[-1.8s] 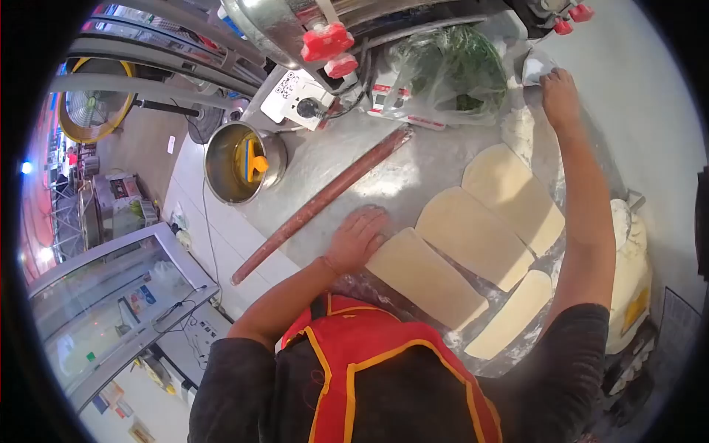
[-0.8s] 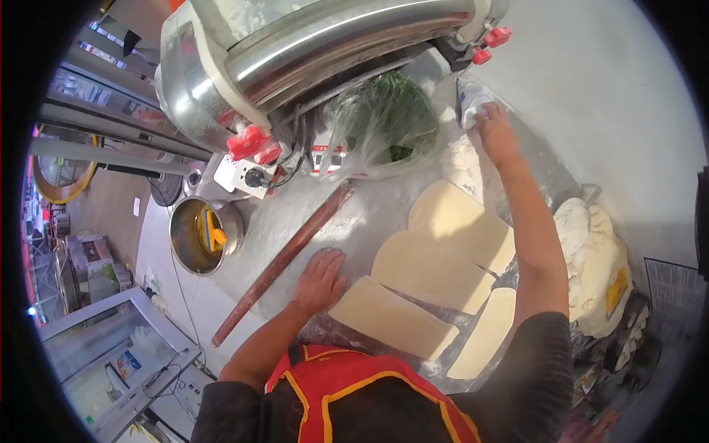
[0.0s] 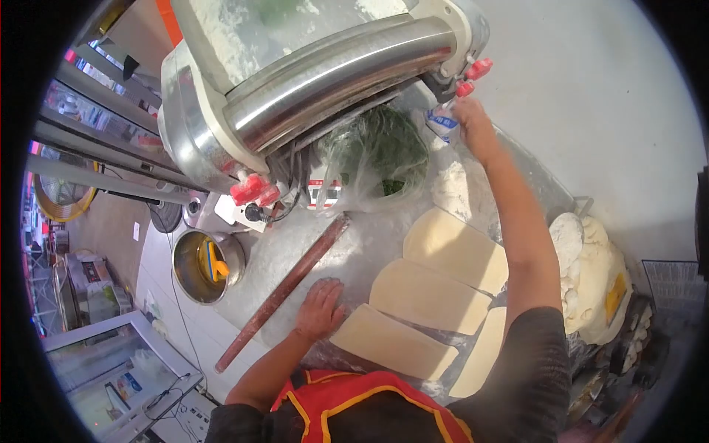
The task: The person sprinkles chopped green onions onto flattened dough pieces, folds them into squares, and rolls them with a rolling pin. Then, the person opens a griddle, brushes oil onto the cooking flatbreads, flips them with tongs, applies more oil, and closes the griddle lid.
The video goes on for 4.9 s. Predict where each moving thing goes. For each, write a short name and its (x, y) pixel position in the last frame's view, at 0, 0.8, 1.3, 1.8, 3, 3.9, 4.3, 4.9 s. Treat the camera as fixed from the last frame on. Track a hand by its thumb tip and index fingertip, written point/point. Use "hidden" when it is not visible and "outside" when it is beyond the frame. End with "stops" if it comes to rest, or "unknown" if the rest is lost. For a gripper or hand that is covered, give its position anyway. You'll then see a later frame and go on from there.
right hand: (462, 118)/(453, 108) (441, 125)/(444, 124) (440, 115)/(443, 117) (443, 103)/(442, 106) (496, 286)/(496, 279) (474, 321)/(475, 316) (468, 269)/(471, 262) (483, 143)/(479, 137)

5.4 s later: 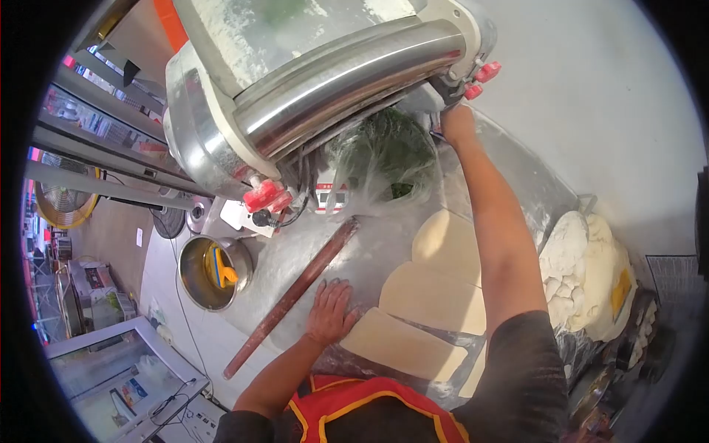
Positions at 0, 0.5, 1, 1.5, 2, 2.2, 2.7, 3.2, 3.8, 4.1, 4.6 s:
left hand: (356, 312)/(349, 289) (353, 312)/(348, 289) (353, 312)/(350, 294) (354, 315)/(350, 298) (354, 312)/(352, 296) (354, 311)/(352, 295) (355, 313)/(353, 296) (356, 316)/(357, 298) (362, 324)/(362, 306) (355, 313)/(354, 295) (349, 307)/(350, 290)
right hand: (443, 113)/(447, 110) (470, 134)/(469, 134) (475, 374)/(477, 369) (414, 364)/(415, 357) (434, 371)/(435, 365) (448, 373)/(448, 369) (498, 377)/(499, 372) (508, 370)/(507, 365) (512, 377)/(513, 372) (506, 384)/(506, 379) (492, 381)/(499, 376)

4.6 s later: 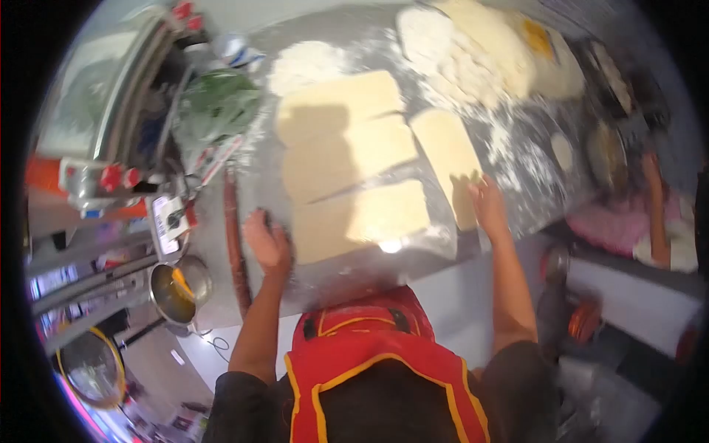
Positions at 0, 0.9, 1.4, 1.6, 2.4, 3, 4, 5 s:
right hand: (471, 188)/(476, 179) (235, 52)/(237, 50) (226, 41)/(227, 42) (343, 54)/(342, 57) (491, 171)/(488, 171) (405, 129)/(402, 129) (323, 143)/(313, 137) (199, 126)/(182, 127)

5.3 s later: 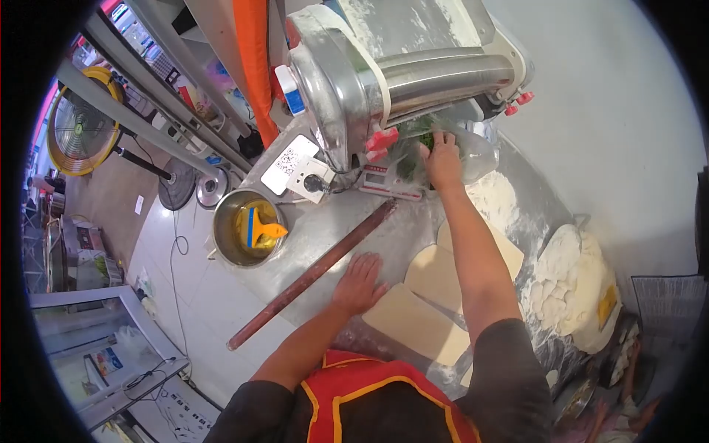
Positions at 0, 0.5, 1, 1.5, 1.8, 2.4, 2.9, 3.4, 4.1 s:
clear plastic bag of chopped green onions: (439, 148) (432, 156) (421, 152) stops
handful of chopped green onions: hidden (449, 154) (483, 239) (457, 276) (462, 284) (418, 330) stops
right hand: (428, 147)/(436, 129) (442, 147)/(442, 144) (484, 244)/(488, 236) (458, 282)/(463, 270) (462, 290)/(468, 281) (423, 338)/(427, 325) (471, 341)/(474, 337) (518, 331)/(525, 325) (428, 155)/(430, 142)

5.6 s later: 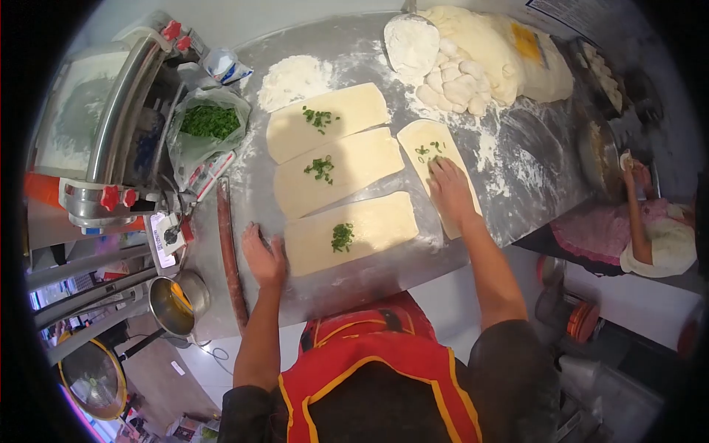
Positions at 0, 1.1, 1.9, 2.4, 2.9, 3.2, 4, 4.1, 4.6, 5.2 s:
right hand: (432, 181)/(432, 163) (436, 156)/(435, 147) (441, 167)/(444, 154) (459, 143)/(462, 140) (449, 131)/(449, 129) (435, 154)/(426, 145) (455, 185)/(445, 171) (464, 184)/(456, 170) (468, 194)/(459, 178) (305, 198)/(310, 168)

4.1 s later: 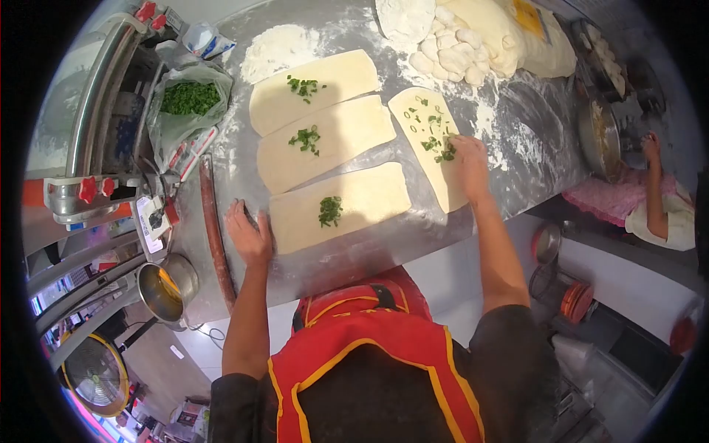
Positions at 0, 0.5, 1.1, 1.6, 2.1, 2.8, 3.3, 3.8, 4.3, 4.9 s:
right hand: (460, 156)/(451, 141) (464, 166)/(454, 149) (289, 172)/(294, 139) (286, 187)/(283, 156) (289, 187)/(286, 158) (266, 116)/(275, 88) (287, 115)/(291, 92) (296, 113)/(299, 92) (271, 114)/(268, 94) (274, 128)/(268, 112)

